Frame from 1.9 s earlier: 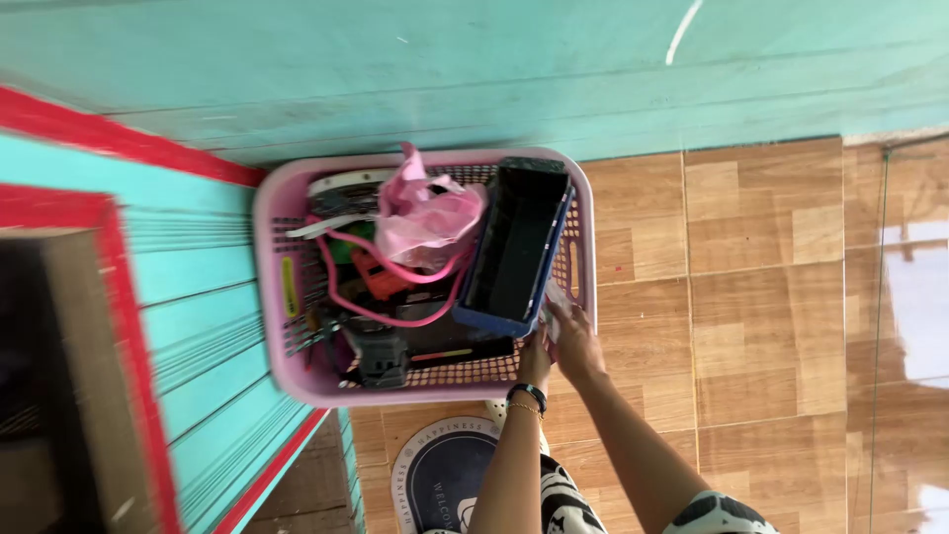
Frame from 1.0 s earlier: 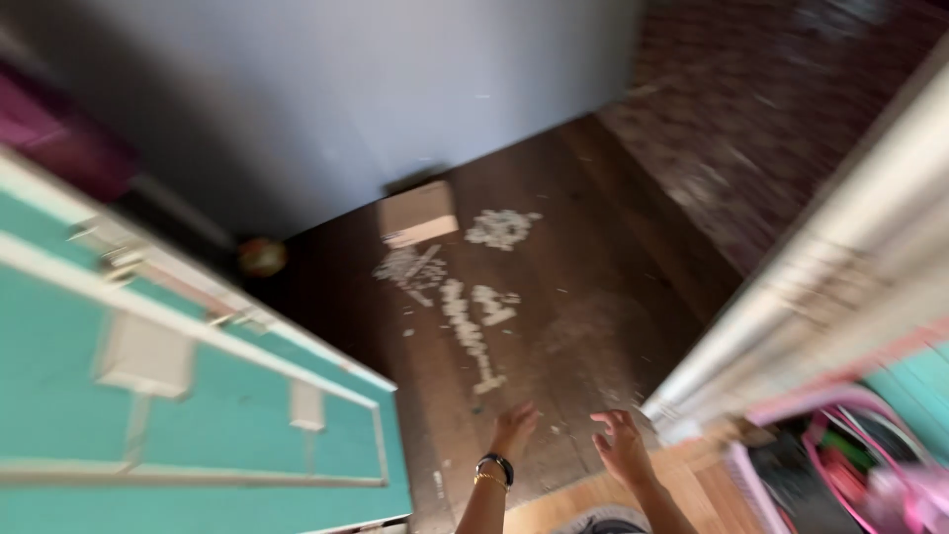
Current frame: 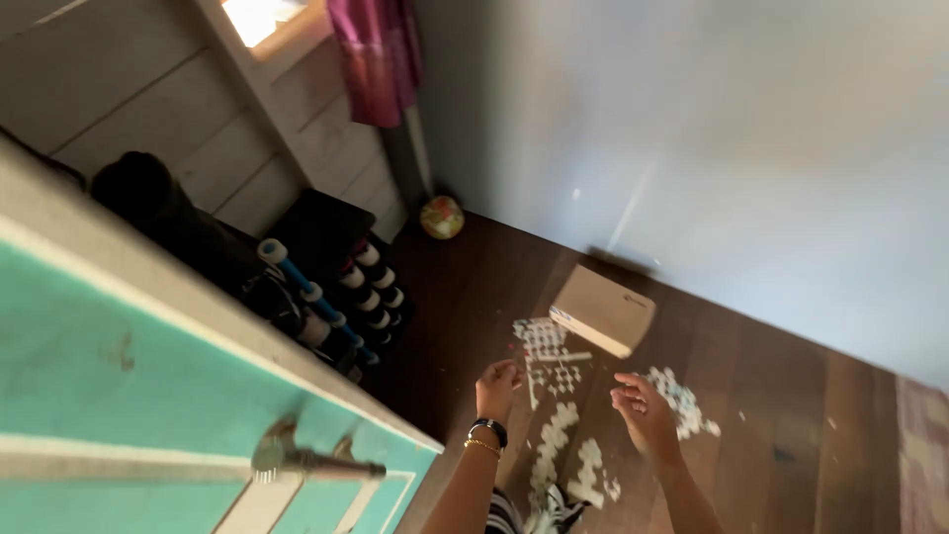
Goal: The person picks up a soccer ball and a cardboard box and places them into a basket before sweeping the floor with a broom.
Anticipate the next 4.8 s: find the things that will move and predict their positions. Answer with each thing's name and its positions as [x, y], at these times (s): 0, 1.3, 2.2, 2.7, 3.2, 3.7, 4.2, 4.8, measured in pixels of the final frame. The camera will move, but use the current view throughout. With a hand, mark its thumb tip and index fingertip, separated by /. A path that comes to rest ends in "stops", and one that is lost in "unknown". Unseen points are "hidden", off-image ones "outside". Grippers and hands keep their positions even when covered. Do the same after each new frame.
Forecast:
yellow and red soccer ball: [440, 217] [440, 217] [446, 231] [463, 197] [487, 319] outside outside outside
left hand: [512, 364]/[516, 362] [416, 222]/[421, 231] [426, 249]/[450, 263] [453, 210]/[453, 227] [473, 326]/[480, 342] outside outside outside
right hand: [614, 395]/[617, 378] [453, 215]/[458, 217] [429, 225]/[431, 217] [463, 188]/[465, 179] [483, 306]/[482, 289] outside outside outside

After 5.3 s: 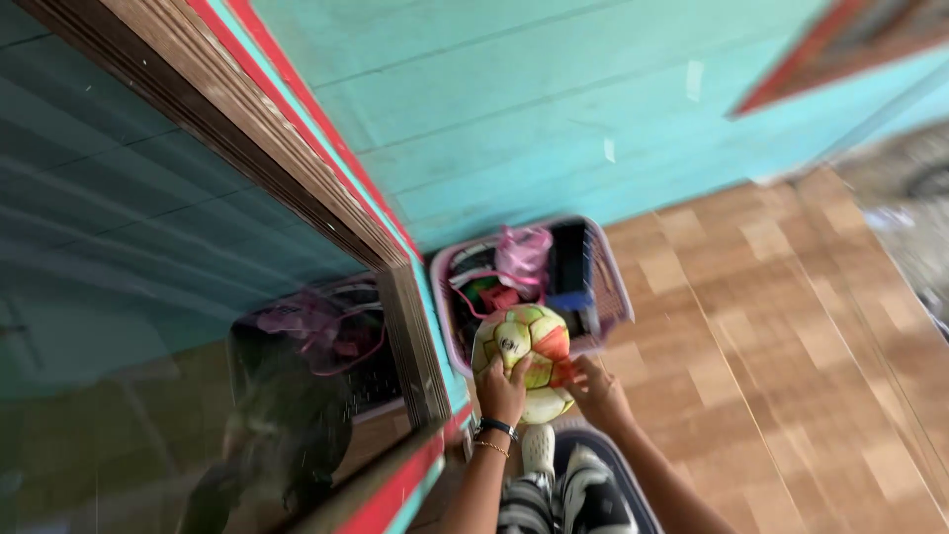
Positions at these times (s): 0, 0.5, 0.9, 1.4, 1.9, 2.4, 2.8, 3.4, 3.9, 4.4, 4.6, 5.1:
yellow and red soccer ball: [525, 360] [472, 291] [478, 298] [465, 294] stops
left hand: [528, 355]/[515, 357] [474, 319]/[449, 299] [491, 323]/[459, 313] [512, 363]/[508, 340] outside outside outside outside outside outside outside outside
right hand: [563, 379]/[569, 368] [502, 315]/[503, 291] [507, 319]/[504, 292] [517, 351]/[498, 332] outside outside outside outside outside outside outside outside

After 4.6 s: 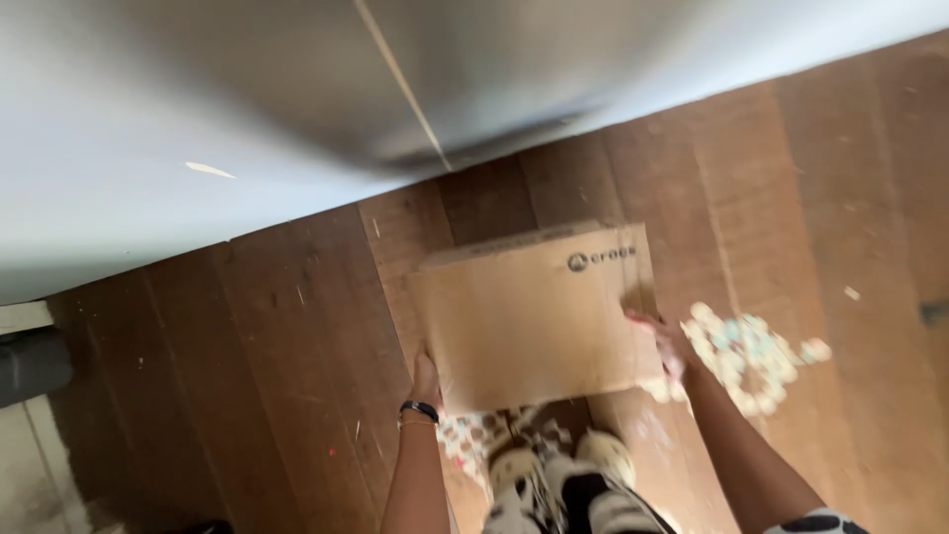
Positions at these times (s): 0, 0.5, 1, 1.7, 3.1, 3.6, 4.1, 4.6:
brown cardboard Crocs box: [537, 317] outside hidden hidden outside outside outside outside
left hand: [422, 329]/[453, 323] [436, 437]/[520, 421] unknown
right hand: [627, 317]/[626, 305] outside unknown

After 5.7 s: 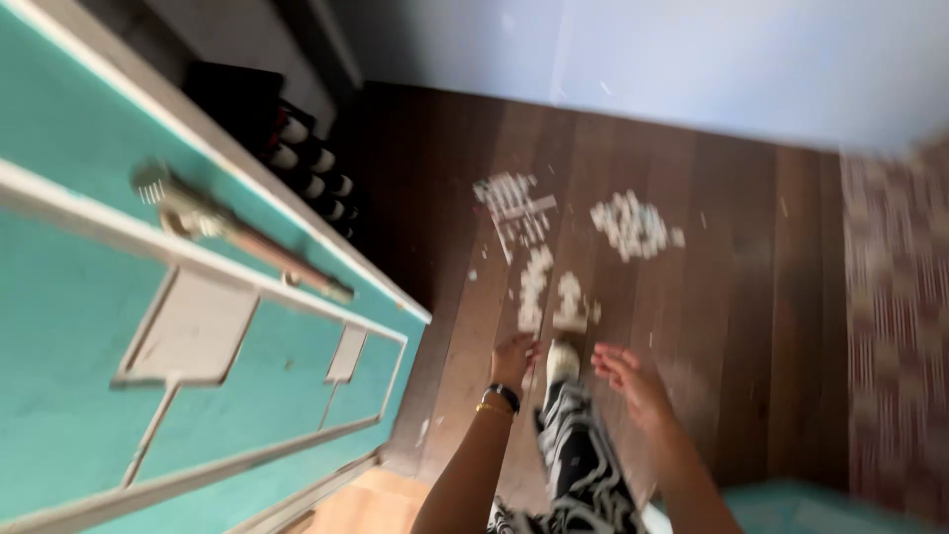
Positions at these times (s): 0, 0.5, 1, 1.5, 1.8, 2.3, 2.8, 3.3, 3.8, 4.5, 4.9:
black and white sock: hidden hidden [403, 353] [403, 353] [403, 353] [403, 353] [400, 339] [308, 188] [221, 124] [211, 116] hidden
black and white sock: hidden hidden [389, 349] [389, 349] [389, 349] [389, 349] [386, 336] [292, 158] [183, 79] [179, 78] hidden
left hand: [529, 339]/[534, 333] [480, 223]/[479, 219] [397, 209]/[392, 223] [354, 260]/[357, 282] [384, 296]/[385, 314] [394, 341]/[393, 348] [397, 339]/[408, 335] [328, 194]/[322, 198] [254, 132]/[229, 150] [311, 171]/[298, 188] [522, 267]/[515, 253]
right hand: [608, 356]/[598, 351] [547, 161]/[539, 164] [411, 138]/[409, 140] [339, 204]/[339, 210] [360, 267]/[356, 274] [402, 321]/[407, 327] [392, 316]/[393, 313] [305, 152]/[297, 167] [250, 97]/[217, 98] [286, 164]/[265, 172] [470, 240]/[480, 252]

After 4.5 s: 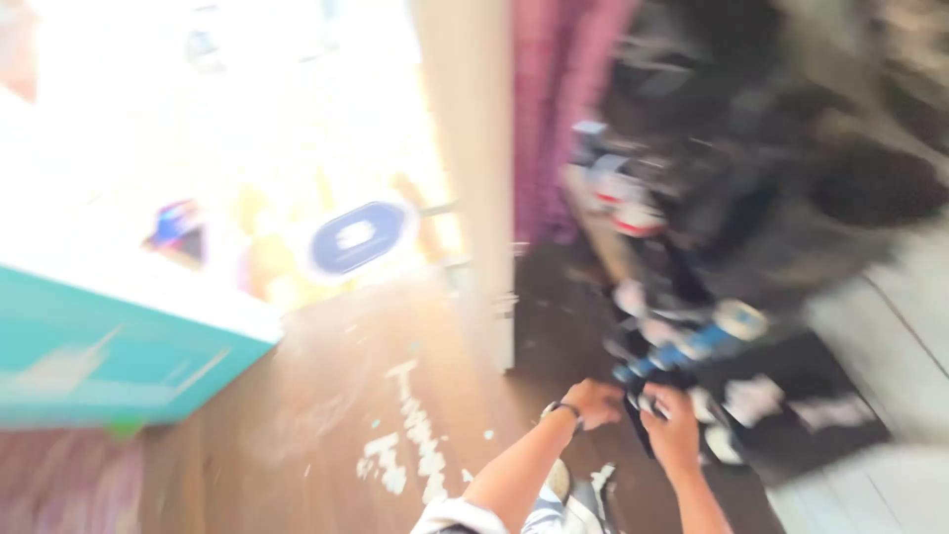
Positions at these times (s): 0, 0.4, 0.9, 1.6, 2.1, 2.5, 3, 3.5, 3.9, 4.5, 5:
green broom with white handle: [126, 429] [126, 429] [126, 429] [126, 429] [111, 308] [96, 339] outside outside outside outside outside
left hand: [617, 417]/[619, 393] [350, 446]/[366, 459] outside outside outside outside outside outside outside outside outside
right hand: [643, 406]/[649, 381] [392, 433]/[376, 426] [192, 502]/[178, 494] outside outside outside outside outside outside outside outside

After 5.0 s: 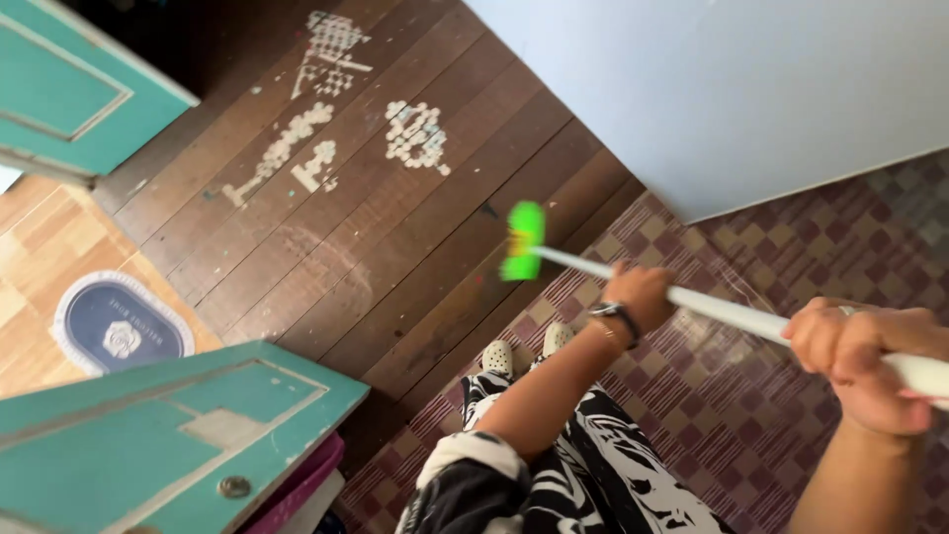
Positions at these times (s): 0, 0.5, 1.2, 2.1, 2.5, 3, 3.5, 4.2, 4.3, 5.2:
green broom with white handle: [660, 291] [616, 252] [763, 141] [700, 61] [603, 50] outside [483, 23] [412, 217] [414, 217] [222, 322]
left hand: [668, 300]/[675, 297] [593, 277]/[593, 264] [720, 201]/[728, 192] [671, 134]/[674, 123] [584, 132]/[587, 125] [612, 86]/[613, 74] [510, 77]/[508, 62] [417, 184]/[409, 184] [421, 177]/[414, 179] [318, 258]/[317, 254]
right hand: [914, 397]/[843, 374] [716, 270]/[729, 292] [849, 176]/[856, 186] [763, 97]/[791, 102] outside/[730, 40] outside outside [461, 155]/[466, 143] [462, 113]/[476, 79] [185, 193]/[187, 205]

